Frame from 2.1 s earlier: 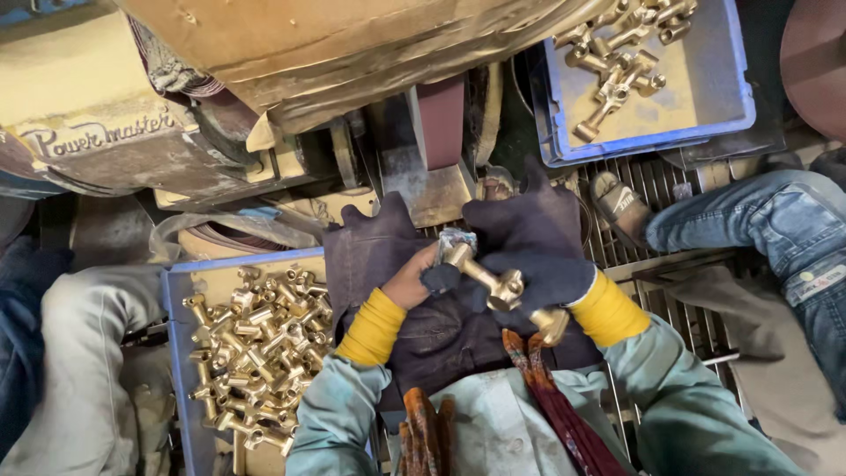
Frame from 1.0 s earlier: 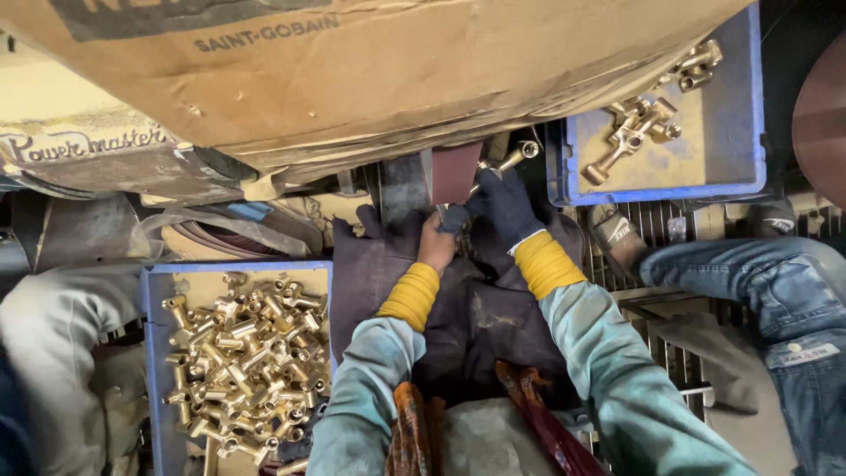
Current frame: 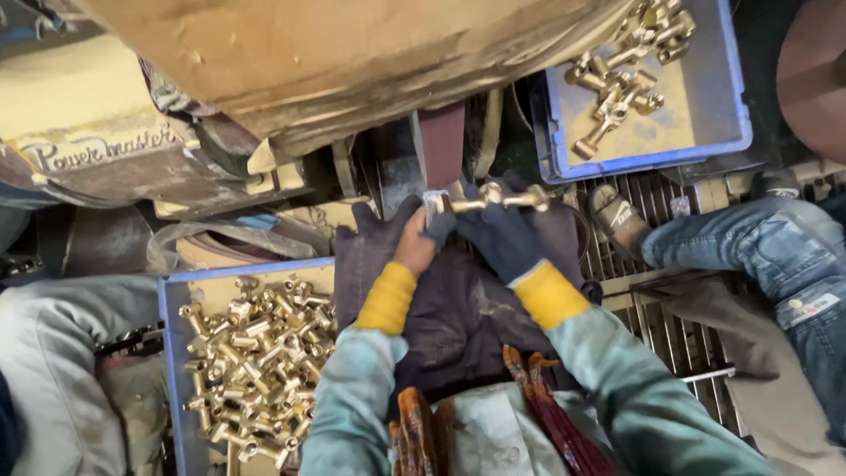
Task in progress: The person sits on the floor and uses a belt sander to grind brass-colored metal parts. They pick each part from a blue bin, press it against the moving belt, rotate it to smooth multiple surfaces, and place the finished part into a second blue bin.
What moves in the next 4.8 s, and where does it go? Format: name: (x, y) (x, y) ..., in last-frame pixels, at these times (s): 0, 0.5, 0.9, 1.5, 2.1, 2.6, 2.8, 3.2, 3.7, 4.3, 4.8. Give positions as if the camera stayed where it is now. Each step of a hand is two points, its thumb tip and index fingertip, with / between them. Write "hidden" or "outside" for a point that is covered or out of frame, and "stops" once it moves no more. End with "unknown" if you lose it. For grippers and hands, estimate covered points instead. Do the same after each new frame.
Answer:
brass cross-shaped faucet body: (492, 197) (516, 243) (499, 202) (476, 156) (480, 180) (494, 272) (490, 306) (503, 252) (484, 160) (486, 169) (484, 188)
left hand: (448, 220)/(447, 206) (462, 278)/(450, 242) (455, 242)/(448, 212) (454, 196)/(459, 203) (447, 197)/(448, 205) (468, 309)/(461, 269) (454, 288)/(457, 257) (452, 265)/(451, 235) (458, 201)/(460, 197) (453, 195)/(456, 200) (448, 198)/(449, 208)
right hand: (460, 229)/(464, 203) (534, 221)/(519, 186) (501, 202)/(498, 179) (475, 157)/(472, 161) (464, 192)/(469, 184) (498, 247)/(492, 219) (488, 282)/(479, 252) (496, 250)/(513, 199) (482, 161)/(477, 149) (470, 205)/(470, 185) (457, 208)/(469, 196)

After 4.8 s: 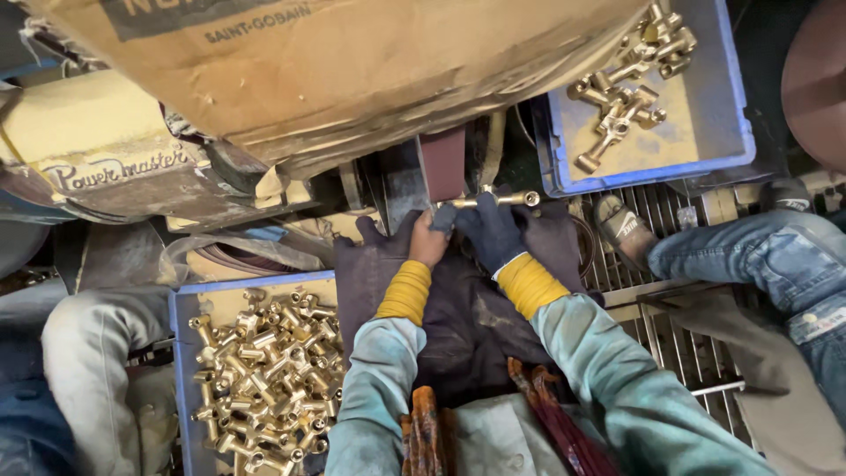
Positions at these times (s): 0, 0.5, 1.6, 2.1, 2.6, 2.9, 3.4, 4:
brass cross-shaped faucet body: (486, 198) (524, 257) (489, 168) (494, 191) (468, 215) (369, 266) (242, 357) (242, 357)
dark purple cloth: (463, 315) (463, 315) (463, 315) (463, 315) (463, 315) (463, 315) (463, 315) (492, 343)
left hand: (450, 206)/(451, 215) (461, 290)/(464, 269) (460, 199)/(464, 205) (454, 200)/(456, 196) (415, 241)/(415, 229) (313, 331)/(333, 325) (368, 445)/(371, 425) (320, 422)/(302, 424)
right hand: (459, 218)/(471, 206) (506, 269)/(518, 231) (482, 162)/(477, 165) (476, 196)/(477, 179) (462, 254)/(445, 249) (536, 320)/(533, 307) (607, 384)/(613, 347) (683, 335)/(684, 314)

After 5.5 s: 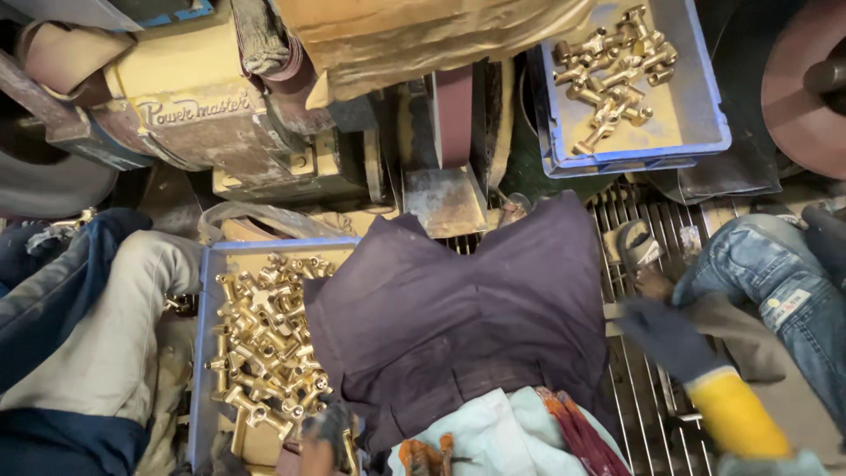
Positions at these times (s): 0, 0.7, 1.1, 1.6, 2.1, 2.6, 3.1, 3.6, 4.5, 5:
brass cross-shaped faucet body: (605, 116) (605, 116) (605, 116) (605, 116) (605, 116) (605, 116) (605, 116) (605, 116) (603, 121) (633, 100)
dark purple cloth: (463, 311) (447, 303) (447, 306) (448, 317) (445, 313) (448, 310) (444, 320) (470, 312) stops
left hand: (303, 403)/(307, 397) (323, 326)/(328, 323) (349, 322)/(355, 322) (356, 321)/(364, 323) (354, 326)/(363, 329) (371, 300)/(381, 303) (387, 277)/(397, 281) (319, 324)/(335, 323) (462, 243)/(467, 236) (459, 243)/(465, 243)
right hand: (623, 322)/(624, 306) (467, 286)/(472, 270) (461, 283)/(458, 263) (450, 273)/(454, 256) (449, 265)/(458, 251) (453, 289)/(464, 279) (460, 299)/(463, 289) (517, 261)/(536, 227) (587, 110)/(624, 110) (655, 95)/(645, 87)

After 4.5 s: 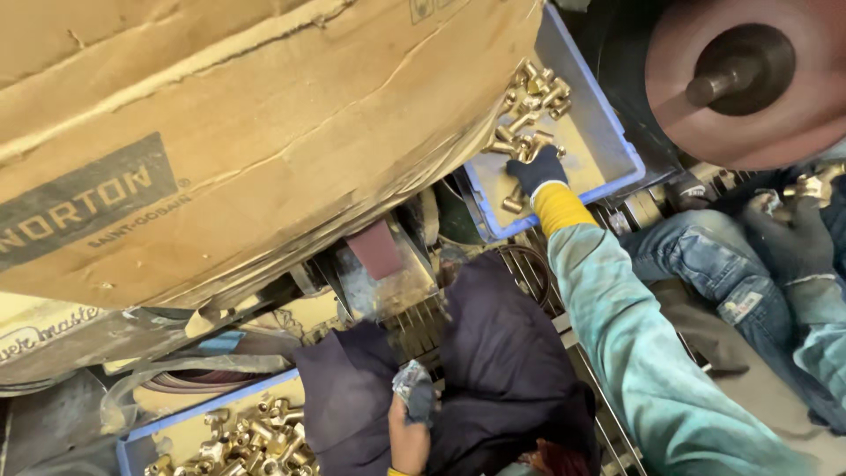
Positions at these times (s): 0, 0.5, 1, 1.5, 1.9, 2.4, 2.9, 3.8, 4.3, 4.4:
brass cross-shaped faucet body: (526, 172) (570, 207) (451, 420) (403, 334) (404, 314) (396, 314) (403, 317) (405, 303) (407, 323) (409, 313)
left hand: (422, 392)/(425, 377) (422, 410)/(428, 401) (434, 442)/(413, 393) (384, 333)/(380, 314) (383, 293)/(386, 289) (379, 297)/(383, 292) (384, 303)/(384, 298) (386, 291)/(383, 285) (384, 321)/(388, 297) (386, 307)/(387, 287)
right hand: (507, 164)/(544, 151) (597, 207)/(581, 193) (438, 457)/(430, 421) (392, 372)/(391, 334) (387, 339)/(387, 310) (382, 343)/(382, 311) (391, 342)/(392, 308) (388, 330)/(378, 310) (388, 351)/(374, 314) (389, 337)/(371, 307)

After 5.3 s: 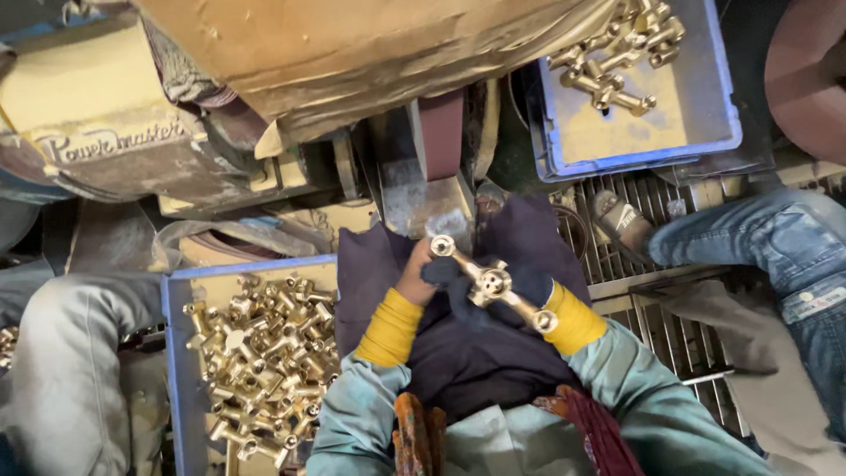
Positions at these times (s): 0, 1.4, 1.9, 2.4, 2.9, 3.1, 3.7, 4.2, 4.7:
brass cross-shaped faucet body: (492, 283) (453, 208) (460, 222) (460, 212) (463, 230) (499, 232) (469, 258) (459, 223) (452, 223)
left hand: (461, 259)/(461, 245) (437, 204)/(440, 196) (445, 204)/(445, 194) (444, 213)/(447, 205) (441, 212)/(439, 194) (433, 250)/(433, 227) (472, 251)/(457, 224) (445, 206)/(447, 196) (440, 207)/(441, 203)
right hand: (465, 308)/(451, 266) (441, 209)/(439, 204) (446, 239)/(454, 206) (450, 214)/(447, 204) (452, 252)/(459, 208) (470, 250)/(502, 209) (458, 272)/(456, 235) (443, 236)/(450, 212) (437, 240)/(451, 211)

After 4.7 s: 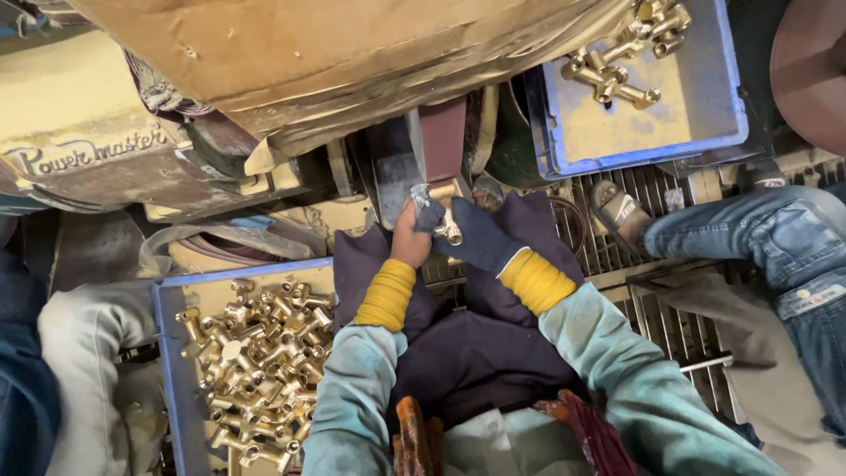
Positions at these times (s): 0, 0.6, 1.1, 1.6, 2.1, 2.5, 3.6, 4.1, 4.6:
brass cross-shaped faucet body: (448, 227) (452, 217) (454, 228) (452, 224) (453, 227) (493, 303) (452, 220) (457, 231) (454, 218)
left hand: (435, 211)/(436, 206) (432, 215)/(438, 201) (437, 209)/(438, 196) (433, 221)/(428, 207) (435, 210)/(435, 192) (452, 272)/(451, 242) (434, 212)/(437, 199) (434, 219)/(440, 196) (433, 211)/(437, 199)
right hand: (433, 245)/(448, 215) (437, 223)/(429, 202) (439, 244)/(437, 214) (440, 227)/(429, 199) (441, 244)/(448, 218) (469, 332)/(455, 286) (443, 229)/(444, 212) (444, 252)/(447, 219) (442, 225)/(436, 207)

